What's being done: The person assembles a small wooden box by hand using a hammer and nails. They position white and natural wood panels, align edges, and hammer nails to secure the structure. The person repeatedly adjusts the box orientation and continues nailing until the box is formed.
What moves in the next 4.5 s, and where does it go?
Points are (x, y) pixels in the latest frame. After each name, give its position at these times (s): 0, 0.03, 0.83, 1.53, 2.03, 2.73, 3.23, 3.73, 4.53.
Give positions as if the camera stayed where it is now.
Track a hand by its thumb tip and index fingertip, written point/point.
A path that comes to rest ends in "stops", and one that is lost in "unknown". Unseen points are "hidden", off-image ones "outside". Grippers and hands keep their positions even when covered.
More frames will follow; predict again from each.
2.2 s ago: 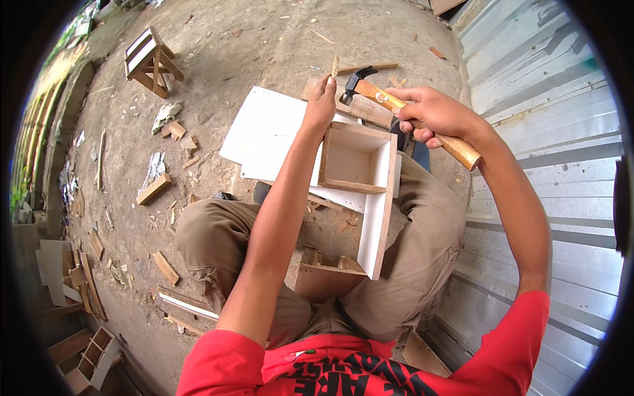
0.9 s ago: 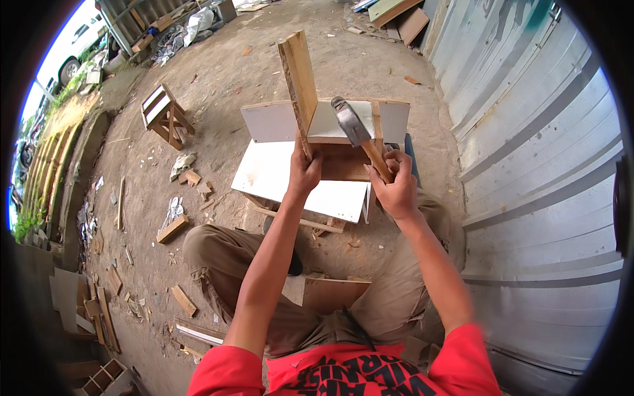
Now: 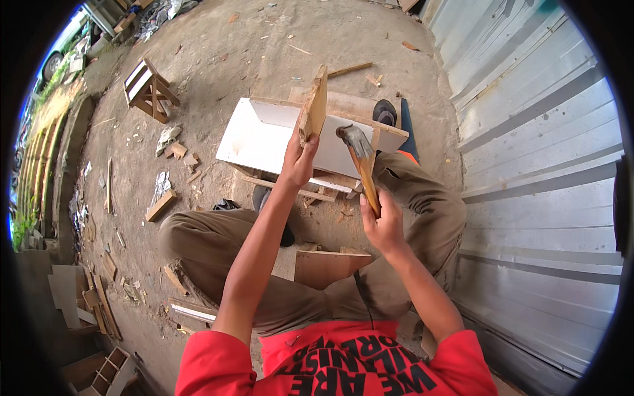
claw hammer with wooden handle: (366, 175) (363, 174) (344, 170) (393, 156) (438, 116) (390, 72) (411, 76) (401, 145) (360, 135)
white and natural wood box assembly: (337, 139) (335, 138) (343, 140) (349, 138) (372, 113) (325, 85) (345, 90) (355, 131) (349, 131)
left hand: (314, 136)/(307, 112) (315, 136)/(308, 112) (319, 146)/(312, 113) (339, 151)/(325, 127) (347, 40)/(345, 61) (298, 66)/(298, 60) (285, 62)/(314, 60) (316, 130)/(333, 122) (331, 89)/(344, 69)
right hand: (363, 201)/(368, 191) (361, 201)/(366, 191) (351, 205)/(358, 195) (371, 156)/(385, 162) (415, 105)/(423, 121) (361, 72)/(382, 85) (391, 80)/(401, 88) (384, 154)/(394, 153) (362, 154)/(369, 151)

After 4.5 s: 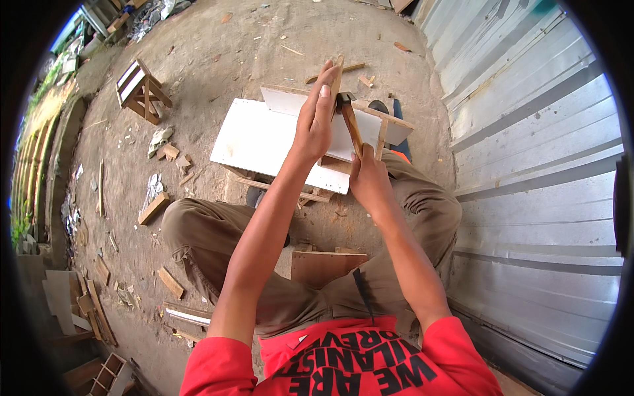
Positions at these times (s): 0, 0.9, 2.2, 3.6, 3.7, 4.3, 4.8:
claw hammer with wooden handle: (354, 134) (358, 150) (362, 179) (460, 164) (464, 162) (323, 169) (415, 154)
white and natural wood box assembly: (344, 130) (349, 133) (353, 132) (436, 109) (446, 105) (319, 108) (314, 116)
left hand: (327, 87)/(338, 68) (326, 92)/(341, 70) (337, 149)/(329, 129) (417, 119)/(399, 97) (433, 114)/(415, 79) (316, 135)/(305, 101) (309, 143)/(298, 115)
right hand: (356, 152)/(363, 149) (357, 179)/(364, 163) (357, 190)/(362, 189) (447, 156)/(445, 149) (453, 147)/(450, 138) (323, 136)/(322, 134) (403, 146)/(398, 153)

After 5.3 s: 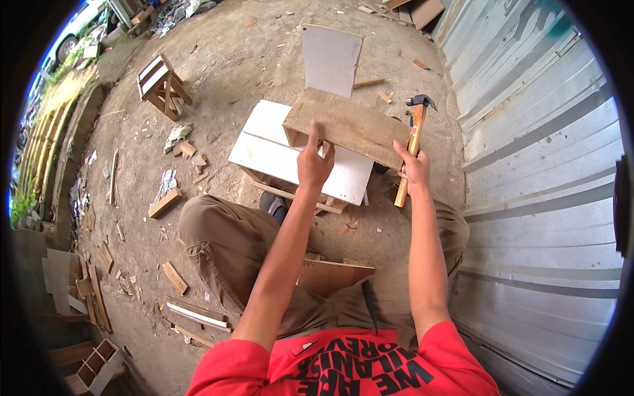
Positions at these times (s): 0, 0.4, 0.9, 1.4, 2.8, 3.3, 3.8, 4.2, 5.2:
claw hammer with wooden handle: (414, 144) (414, 142) (416, 137) (412, 135) (371, 187) (364, 192) stops
left hand: (331, 145)/(306, 119) (333, 149)/(300, 139) (333, 150)/(308, 141) (333, 147)/(306, 109) (331, 146)/(311, 112) (332, 147)/(312, 112) (333, 148)/(312, 114) (339, 146)/(313, 113) (336, 143)/(310, 108)
right hand: (395, 141)/(403, 149) (399, 141)/(402, 147) (400, 136)/(403, 143) (400, 139)/(403, 146) (367, 200)/(376, 194) (347, 161)/(366, 94) (350, 157)/(359, 92) (337, 152)/(358, 90) (331, 120)/(339, 92)

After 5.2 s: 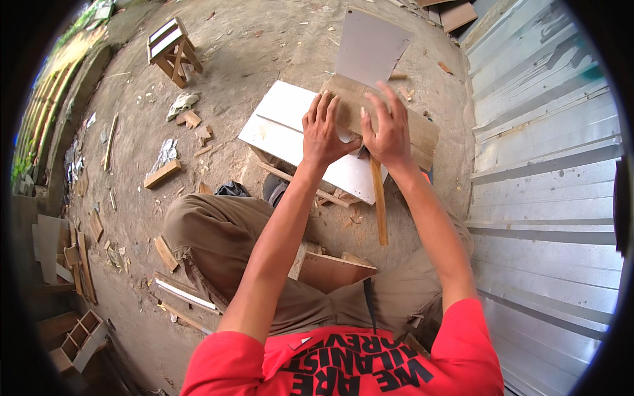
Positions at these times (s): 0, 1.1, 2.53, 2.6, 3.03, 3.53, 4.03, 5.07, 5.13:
left hand: (358, 134)/(337, 94) (244, 150)/(244, 147) (236, 218)/(237, 223) (237, 220)/(237, 223) (229, 208)/(230, 212) (235, 210)/(234, 209) (227, 206)/(227, 208) (233, 206)/(230, 207) (231, 202)/(230, 203)
right hand: (360, 110)/(374, 83) (364, 128)/(355, 103) (290, 223)/(293, 222) (292, 224)/(294, 223) (297, 223)/(299, 222) (298, 224)/(300, 223) (299, 221)/(300, 220) (298, 228)/(300, 227) (297, 228)/(300, 226)

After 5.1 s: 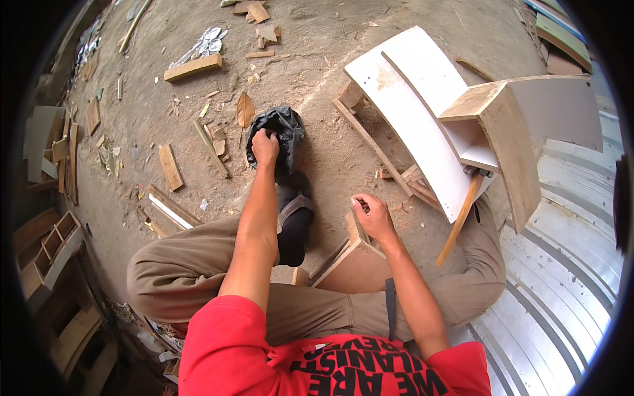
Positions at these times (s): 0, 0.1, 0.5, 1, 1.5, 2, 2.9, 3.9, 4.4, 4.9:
claw hammer with wooden handle: (463, 215) (463, 215) (463, 215) (463, 215) (463, 215) (463, 215) (463, 215) (466, 208) (459, 215) (442, 226)
small metal nail: hidden hidden hidden (451, 175) (477, 197) (450, 185) (440, 179) (436, 171) stops
left hand: (273, 133)/(268, 132) (273, 129)/(269, 128) (302, 99)/(305, 91) (437, 161)/(443, 156) (468, 189)/(474, 182) (454, 183)/(450, 178) (437, 177)/(438, 172) (418, 185)/(431, 171) (418, 185)/(434, 172) (411, 186)/(433, 172)
right hand: (355, 201)/(355, 199) (355, 202)/(355, 199) (382, 175)/(378, 170) (473, 192)/(454, 182) (491, 207)/(477, 200) (465, 210)/(464, 199) (449, 186)/(451, 179) (455, 204)/(475, 201) (446, 233)/(445, 232) (434, 244)/(421, 242)

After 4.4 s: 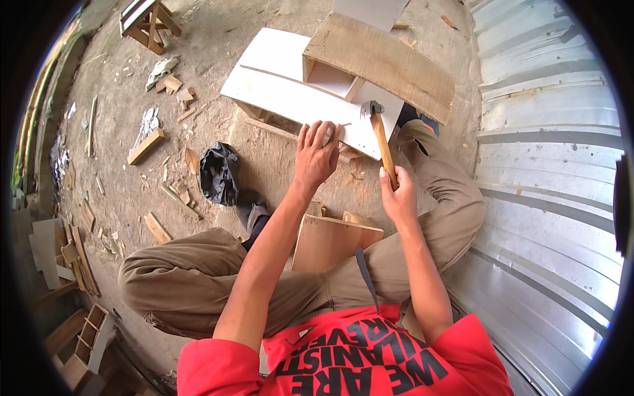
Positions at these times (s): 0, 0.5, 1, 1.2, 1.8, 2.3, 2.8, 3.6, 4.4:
claw hammer with wooden handle: (383, 148) (374, 165) (363, 160) (362, 159) (362, 161) (360, 162) (359, 162) (367, 159) (342, 143)
left hand: (334, 147)/(339, 127) (330, 151)/(339, 127) (330, 151)/(340, 129) (331, 152)/(339, 131) (333, 154)/(341, 132) (335, 154)/(340, 130) (334, 155)/(342, 130) (341, 148)/(342, 133) (255, 121)/(254, 117)
right hand: (382, 172)/(387, 174) (375, 188)/(369, 195) (367, 188)/(367, 191) (366, 189)/(368, 190) (367, 191)/(370, 192) (366, 189)/(368, 192) (366, 190)/(368, 192) (371, 187)/(372, 190) (362, 159)/(370, 147)

